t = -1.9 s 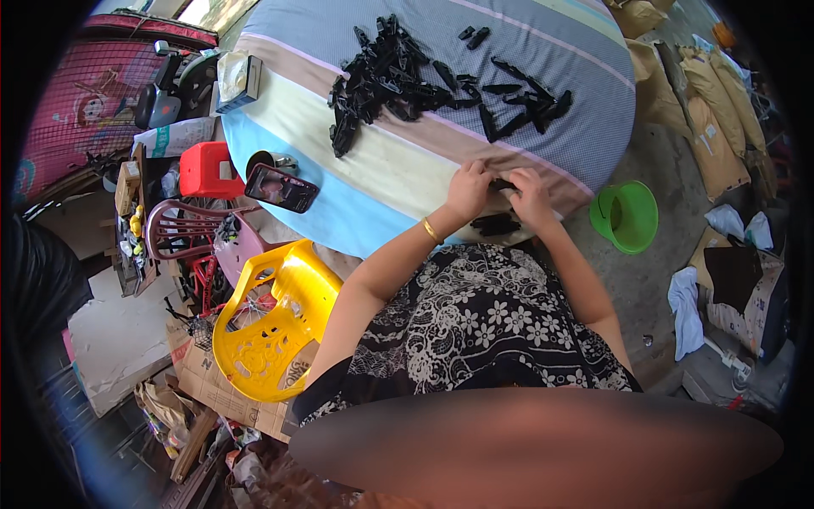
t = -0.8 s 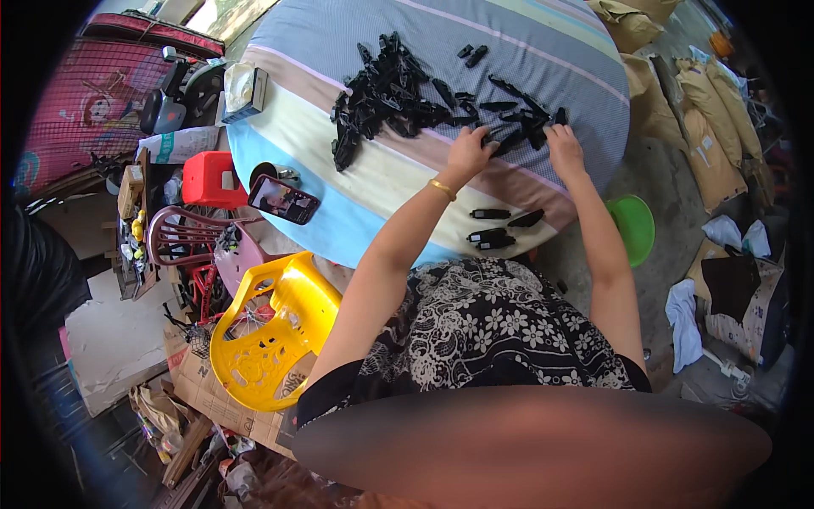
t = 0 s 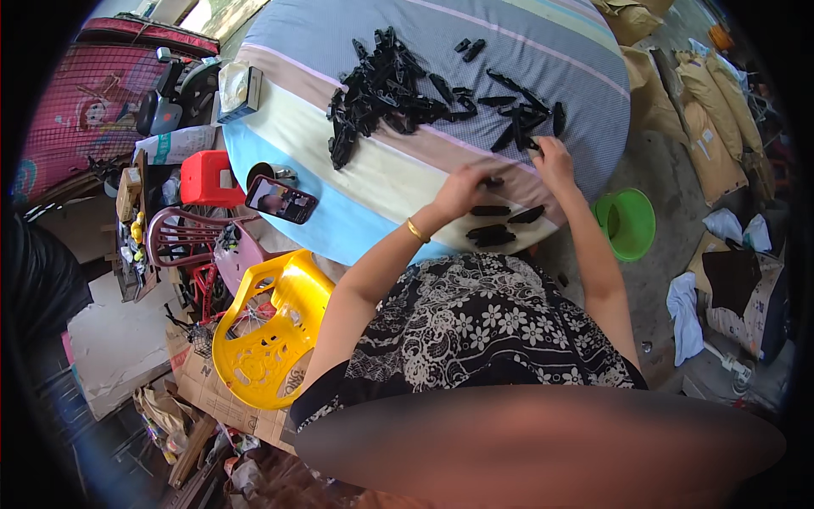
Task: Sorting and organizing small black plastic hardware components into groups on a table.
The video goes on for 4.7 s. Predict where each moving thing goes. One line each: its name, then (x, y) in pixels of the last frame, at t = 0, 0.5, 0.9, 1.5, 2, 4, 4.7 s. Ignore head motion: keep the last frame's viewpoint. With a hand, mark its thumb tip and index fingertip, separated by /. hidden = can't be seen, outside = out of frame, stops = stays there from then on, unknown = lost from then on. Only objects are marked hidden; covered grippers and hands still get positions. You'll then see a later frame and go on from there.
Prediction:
long black plastic clip: (491, 182) (487, 192) (481, 190) (484, 210) stops
long black plastic clip: hidden hidden hidden (502, 134) (469, 181) (473, 202) (473, 202)
long black plastic clip: hidden hidden hidden hidden hidden (405, 143) (454, 180)
left hand: (480, 189)/(489, 174) (470, 197)/(473, 186) (470, 195)/(473, 186) (498, 149)/(495, 130) (464, 196)/(464, 179) (419, 146)/(406, 148) (444, 183)/(454, 172)
right hand: (535, 153)/(534, 141) (509, 204)/(506, 193) (495, 194)/(492, 188) (525, 124)/(526, 112) (512, 170)/(509, 162) (473, 117)/(475, 113) (496, 174)/(492, 161)

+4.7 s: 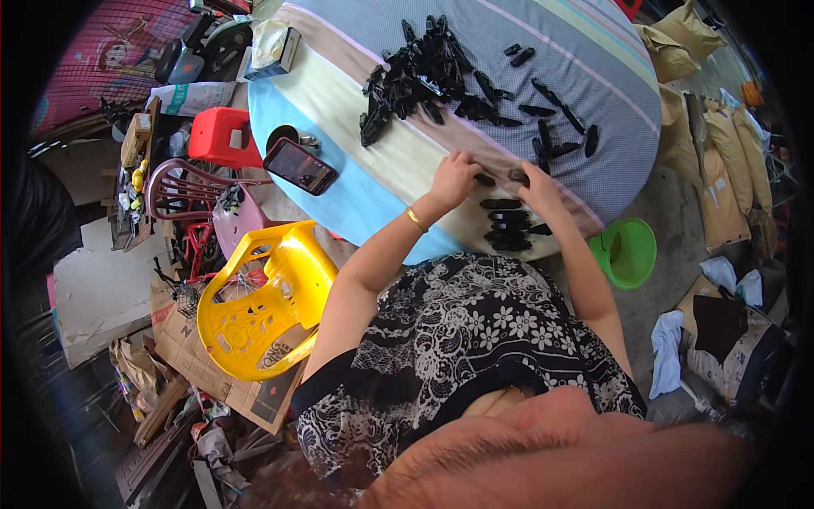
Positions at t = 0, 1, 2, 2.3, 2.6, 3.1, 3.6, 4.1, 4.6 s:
long black plastic clip: (482, 179) (488, 181) (491, 195) stops
long black plastic clip: (432, 113) (432, 113) (467, 149) (483, 178) (484, 175) (485, 172) (484, 173) (479, 173) (480, 184)
left hand: (470, 181)/(481, 172) (481, 186)/(486, 177) (456, 154)/(459, 143) (469, 182)/(478, 167) (470, 178)/(473, 170) (468, 178)/(473, 170) (471, 181)/(475, 173) (473, 182)/(475, 174) (438, 124)/(443, 111)
right hand: (521, 182)/(520, 168) (505, 187)/(503, 185) (513, 171)/(510, 160) (520, 176)/(516, 164) (506, 183)/(498, 173) (511, 181)/(505, 175) (510, 184)/(505, 178) (497, 181)/(490, 174) (485, 121)/(484, 108)

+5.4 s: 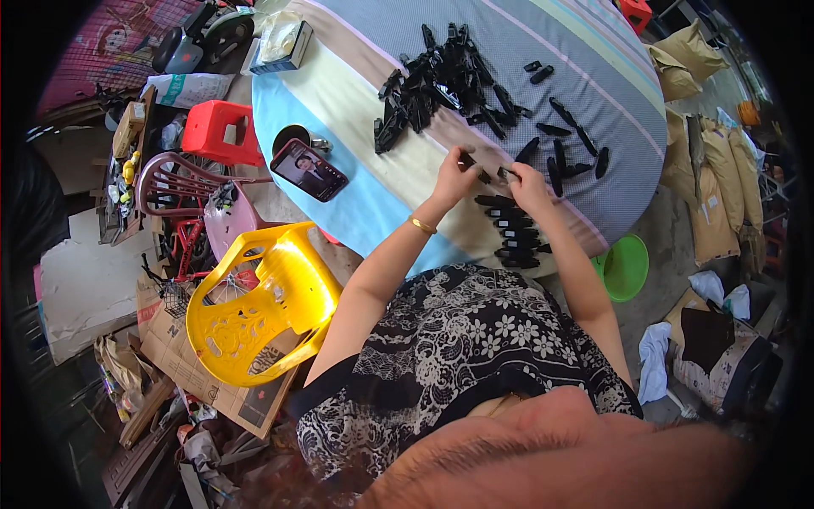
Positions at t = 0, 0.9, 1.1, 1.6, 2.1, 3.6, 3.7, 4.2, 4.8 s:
long black plastic clip: (473, 167) (472, 181) (479, 187) (485, 200) (485, 200) (485, 200) (485, 200) hidden hidden
long black plastic clip: hidden (494, 125) (494, 125) (498, 117) (488, 162) (486, 195) stops
long black plastic clip: hidden hidden hidden hidden (498, 117) (498, 117) (501, 120) (473, 156) (482, 170)
left hand: (478, 168)/(471, 150) (465, 190)/(467, 179) (466, 195)/(467, 186) (494, 142)/(496, 133) (474, 166)/(481, 145) (477, 140)/(480, 130) (486, 128)/(492, 118) (470, 167)/(466, 144) (464, 177)/(468, 167)
right hand: (512, 176)/(508, 163) (490, 183)/(484, 182) (491, 165)/(488, 161) (527, 131)/(527, 117) (522, 178)/(519, 165) (510, 143)/(506, 134) (529, 154)/(525, 147) (498, 170)/(498, 158) (501, 178)/(496, 168)

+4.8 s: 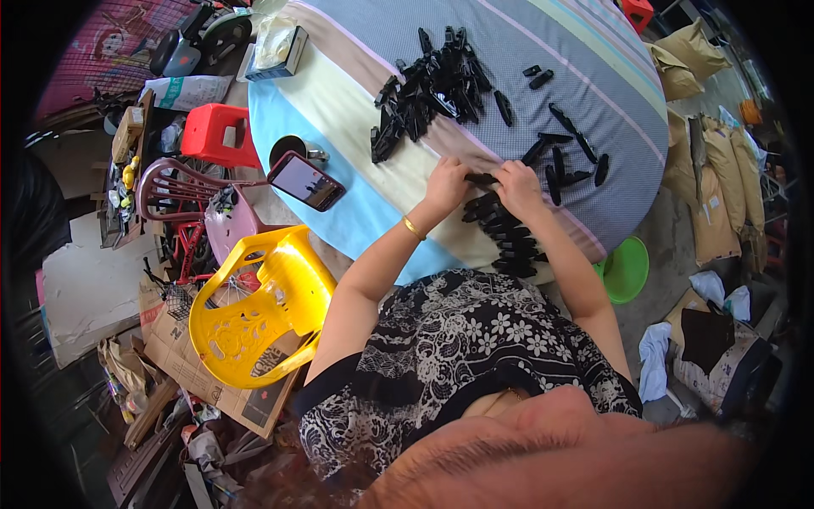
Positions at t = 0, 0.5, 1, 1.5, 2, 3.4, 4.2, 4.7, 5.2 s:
long black plastic clip: (480, 178) (470, 181) (478, 216) (478, 216) hidden hidden hidden hidden hidden
long black plastic clip: (504, 108) (504, 108) (504, 108) (496, 159) (482, 188) (491, 201) (491, 201) (491, 201) hidden
long black plastic clip: hidden hidden hidden hidden hidden hidden (461, 167) (469, 181) (466, 184)
short black plastic piece: (532, 70) (532, 70) (534, 120) (532, 180) (500, 178) hidden hidden hidden hidden
left hand: (461, 183)/(466, 174) (464, 191)/(465, 183) (504, 161)/(503, 143) (486, 171)/(488, 152) (471, 196)/(476, 185) (427, 134)/(411, 116) (446, 175)/(451, 158) (455, 193)/(460, 178) (454, 192)/(456, 181)
right hand: (499, 185)/(494, 175) (489, 177)/(488, 176) (529, 85)/(527, 77) (530, 187)/(526, 170) (498, 184)/(499, 174) (459, 103)/(450, 86) (499, 111)/(499, 103) (465, 102)/(467, 100) (484, 188)/(481, 177)

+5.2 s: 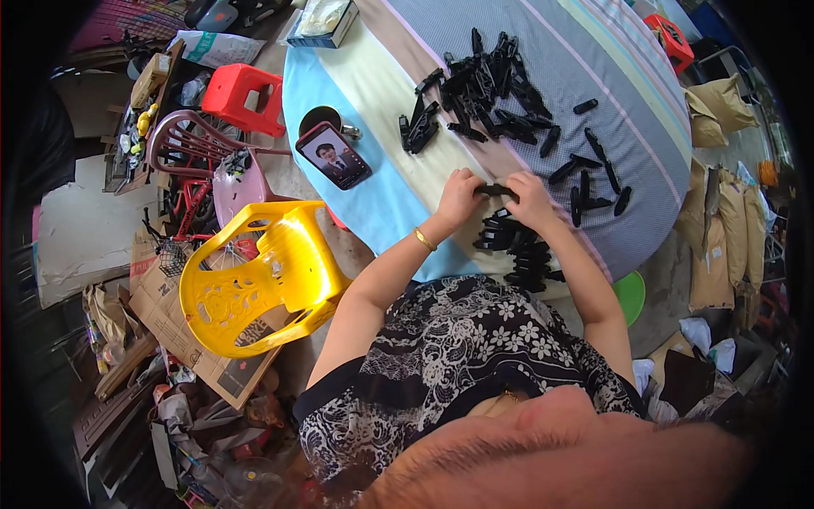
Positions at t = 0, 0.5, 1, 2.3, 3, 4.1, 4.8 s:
long black plastic clip: (491, 190) (487, 189) (489, 207) stops
long black plastic clip: (467, 132) (467, 132) (470, 133) (479, 182) (480, 183) (486, 195) (486, 195)
long black plastic clip: hidden hidden hidden (516, 144) (516, 144) (483, 160) (483, 177)
left hand: (477, 196)/(480, 185) (478, 196)/(481, 188) (472, 167)/(476, 152) (471, 188)/(469, 176) (470, 189)/(474, 181) (472, 180)/(480, 169) (465, 183)/(467, 174)
right hand: (508, 197)/(506, 186) (503, 192)/(498, 188) (526, 130)/(522, 121) (503, 190)/(499, 180) (495, 185)/(495, 183) (487, 156)/(483, 155) (505, 182)/(500, 175)

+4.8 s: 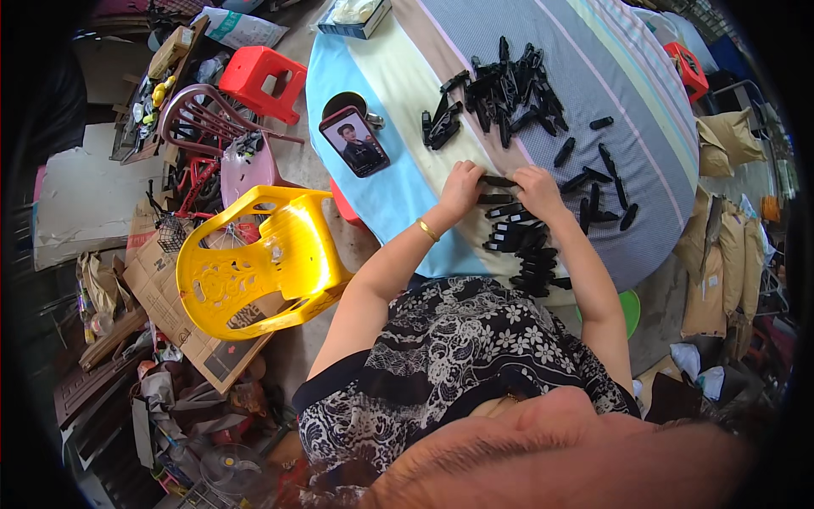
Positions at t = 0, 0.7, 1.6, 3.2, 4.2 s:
long black plastic clip: hidden hidden (471, 164) (476, 176) (483, 188)
left hand: (478, 185)/(482, 177) (471, 181)/(470, 173) (469, 164)/(467, 150) (465, 182)/(465, 174) (461, 162)/(465, 152)
right hand: (518, 188)/(514, 181) (488, 166)/(476, 155) (475, 126)/(475, 122) (498, 176)/(488, 170) (504, 111)/(506, 99)

